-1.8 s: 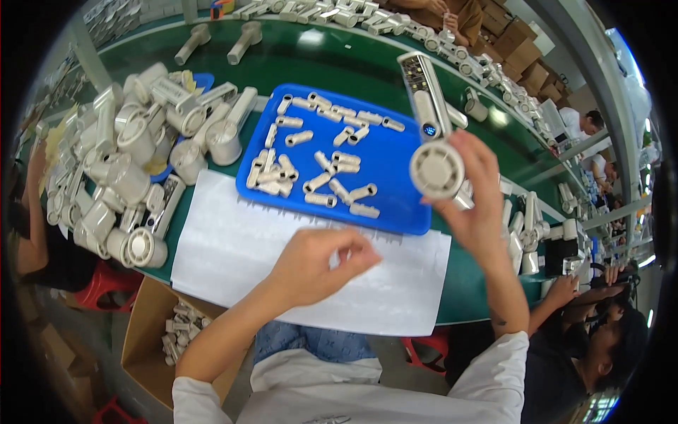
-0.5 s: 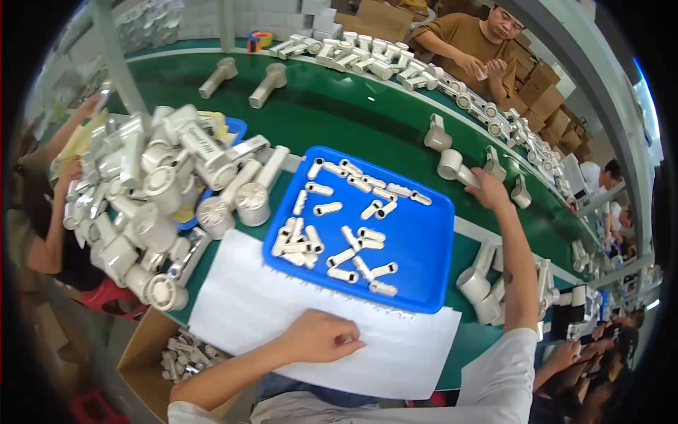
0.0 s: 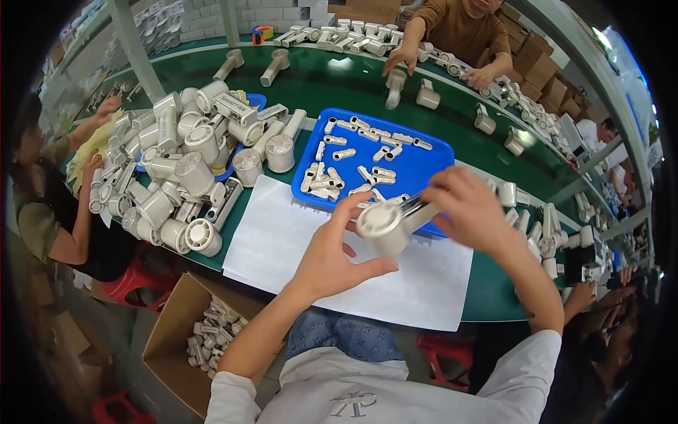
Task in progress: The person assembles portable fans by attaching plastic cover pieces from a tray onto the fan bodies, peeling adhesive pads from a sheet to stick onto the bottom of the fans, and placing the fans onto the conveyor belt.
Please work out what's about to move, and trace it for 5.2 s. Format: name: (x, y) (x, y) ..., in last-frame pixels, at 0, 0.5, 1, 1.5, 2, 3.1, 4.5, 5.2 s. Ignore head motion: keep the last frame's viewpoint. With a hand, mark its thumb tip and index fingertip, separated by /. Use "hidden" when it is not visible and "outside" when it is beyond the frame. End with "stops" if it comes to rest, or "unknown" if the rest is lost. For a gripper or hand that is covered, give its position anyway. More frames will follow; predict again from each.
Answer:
white handheld fan: (398, 219) (361, 248) (365, 243) (370, 243) (367, 241) (368, 250) (384, 230) (536, 135)
small white cover piece: hidden hidden (365, 170) (367, 173) (372, 232) (372, 247) (382, 241) (538, 128)
left hand: (394, 257)/(370, 203) (341, 268)/(351, 232) (352, 258)/(353, 231) (352, 254)/(356, 234) (353, 255)/(353, 231) (357, 259)/(362, 241) (383, 253)/(369, 213) (466, 291)/(445, 288)
right hand: (439, 215)/(428, 197) (365, 178)/(366, 164) (365, 179)/(366, 165) (370, 184)/(366, 171) (384, 240)/(376, 225) (381, 251)/(379, 239) (399, 263)/(430, 203) (538, 151)/(542, 143)

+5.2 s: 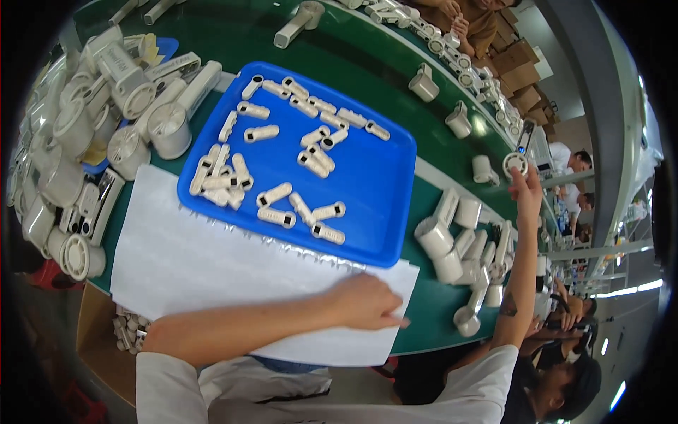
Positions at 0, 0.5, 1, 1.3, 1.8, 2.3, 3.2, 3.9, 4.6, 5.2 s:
white handheld fan: (520, 152) (494, 145) (478, 131) stops
white handheld fan: (485, 171) (485, 171) (472, 169) (498, 164) (348, 311) (274, 282) (302, 290) (291, 287) (291, 317) (287, 310)
small white cover piece: hidden hidden hidden hidden (352, 166) (329, 142) (326, 295) (293, 300) (289, 346) (282, 329)
left hand: (400, 324)/(375, 315) (401, 329)/(386, 324) (382, 327)/(370, 316) (382, 325)/(384, 306) (322, 302)/(341, 249) (261, 279)/(235, 233) (284, 282)/(285, 257) (282, 278)/(284, 255) (276, 308)/(280, 298) (288, 289)/(291, 267)
right hand: (516, 169)/(521, 159) (496, 152)/(501, 155) (475, 184)/(477, 168) (486, 179)/(497, 164) (345, 284)/(330, 262) (335, 154)/(330, 139) (334, 273)/(331, 254) (311, 278)/(306, 262) (301, 308)/(297, 272) (298, 304)/(302, 266)

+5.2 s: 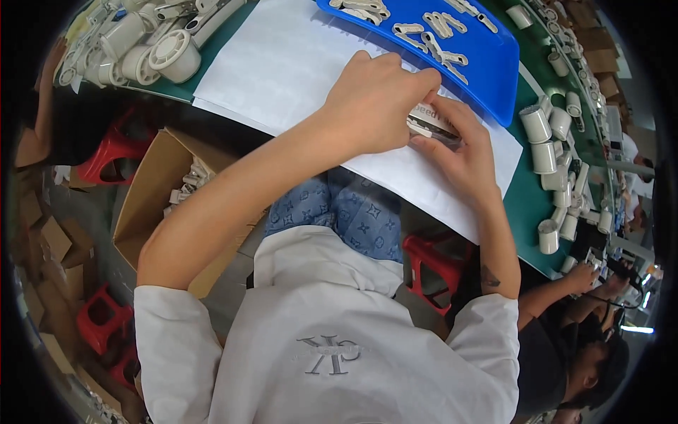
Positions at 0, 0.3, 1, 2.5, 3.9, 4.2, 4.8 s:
white handheld fan: (422, 118) (428, 118) (428, 107) (427, 102) (423, 134) (428, 125) (430, 118)
small white cover piece: (420, 128) (419, 124) (427, 94) (448, 85) (420, 137) (423, 130) (430, 103)
left hand: (408, 124)/(420, 94) (403, 127)/(413, 97) (412, 119)/(419, 95) (408, 115)/(413, 91) (402, 139)/(412, 113) (410, 130)/(422, 104) (416, 123)/(426, 95)
right hand: (417, 139)/(428, 99) (424, 142)/(430, 101) (425, 121)/(439, 111) (440, 117)/(441, 98) (417, 158)/(423, 110) (423, 145)/(429, 102) (425, 131)/(442, 125)

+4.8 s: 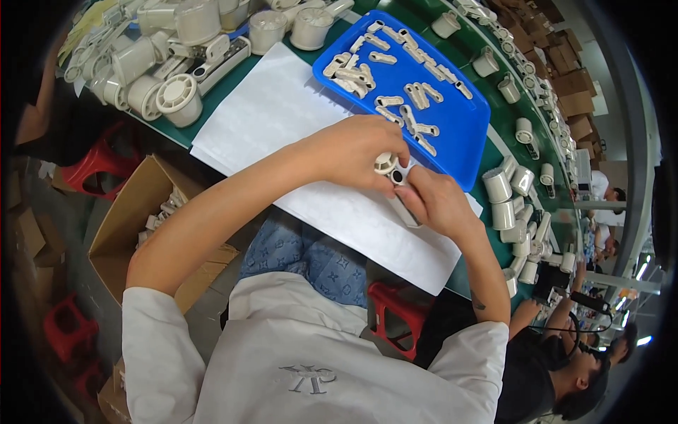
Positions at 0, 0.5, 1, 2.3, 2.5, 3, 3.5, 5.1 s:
white handheld fan: (399, 184) (403, 186) (406, 175) (396, 193) (391, 182) (378, 160) (321, 136) (396, 194)
small white cover piece: (399, 178) (404, 180) (414, 176) (390, 202) (387, 190) (367, 170) (315, 135) hidden
gray adhesive pad: hidden hidden hidden hidden hidden hidden (438, 200) (461, 223)
left hand: (386, 190)/(397, 164) (379, 191)/(397, 169) (385, 181)/(393, 157) (381, 200)/(392, 173) (380, 186)/(391, 162) (360, 186)/(368, 148) (324, 156)/(321, 114) (413, 211)/(415, 193)
right hand: (393, 196)/(409, 190) (400, 189)/(416, 191) (414, 186)/(417, 170) (386, 212)/(400, 170) (383, 197)/(395, 164) (424, 217)/(441, 182) (417, 251)/(427, 224) (455, 229)/(468, 219)

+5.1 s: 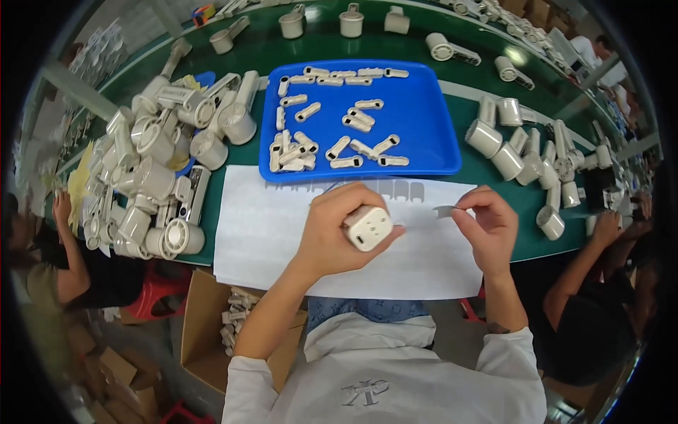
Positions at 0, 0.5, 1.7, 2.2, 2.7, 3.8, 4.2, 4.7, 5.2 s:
white handheld fan: (366, 225) (367, 232) (371, 232) (370, 232) (370, 232) (365, 227) (101, 198) (90, 187) hidden
gray adhesive pad: (444, 211) (376, 237) (375, 236) (373, 236) (372, 235) (367, 229) (81, 187) hidden hidden
left hand: (391, 228)/(379, 215) (391, 245)/(380, 219) (391, 242)/(382, 218) (392, 242)/(383, 217) (391, 242)/(382, 217) (377, 233)/(376, 209) (105, 180)/(82, 165) (103, 182)/(85, 177) (91, 155)/(82, 145)
right hand: (449, 215)/(455, 199) (388, 241)/(388, 191) (389, 245)/(388, 194) (388, 245)/(387, 193) (387, 245)/(386, 191) (384, 213)/(363, 189) (381, 219)/(373, 214) (376, 233)/(366, 227) (367, 242)/(355, 237)

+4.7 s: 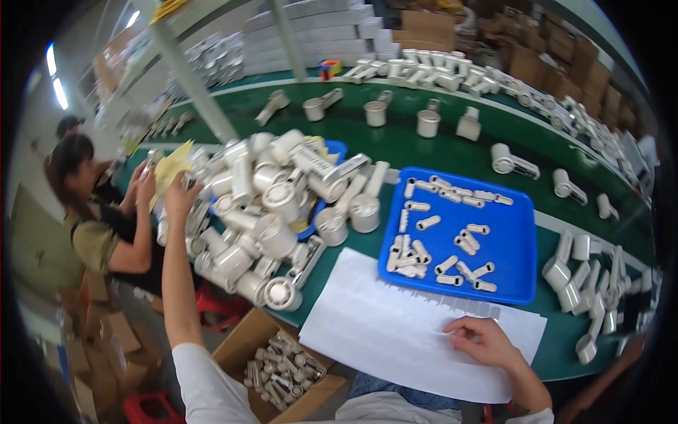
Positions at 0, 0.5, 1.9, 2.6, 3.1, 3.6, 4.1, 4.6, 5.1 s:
white handheld fan: (429, 119) (429, 119) (426, 110) (426, 113) (417, 112) (415, 113) (409, 112) stops
white handheld fan: (468, 124) (468, 124) (468, 124) (472, 122) (464, 119) (464, 119) (457, 117) (451, 118) (450, 115)
white handheld fan: (377, 109) (377, 109) (406, 123) (413, 113) (400, 104) (400, 105) (394, 104) (391, 104) (387, 103)
left hand: (202, 186)/(184, 170) (201, 157)/(195, 143) (424, 118)/(412, 112) (453, 123)/(427, 115) (441, 120)/(419, 111) (449, 125)/(419, 117) (442, 121)/(418, 111) (438, 121)/(414, 113) (434, 121)/(410, 116)
right hand: (454, 341)/(447, 333) (448, 349)/(439, 341) (415, 372)/(401, 366) (422, 370)/(403, 362) (418, 367)/(402, 360) (426, 367)/(409, 360) (427, 367)/(410, 358) (432, 365)/(415, 357) (433, 366)/(415, 358)

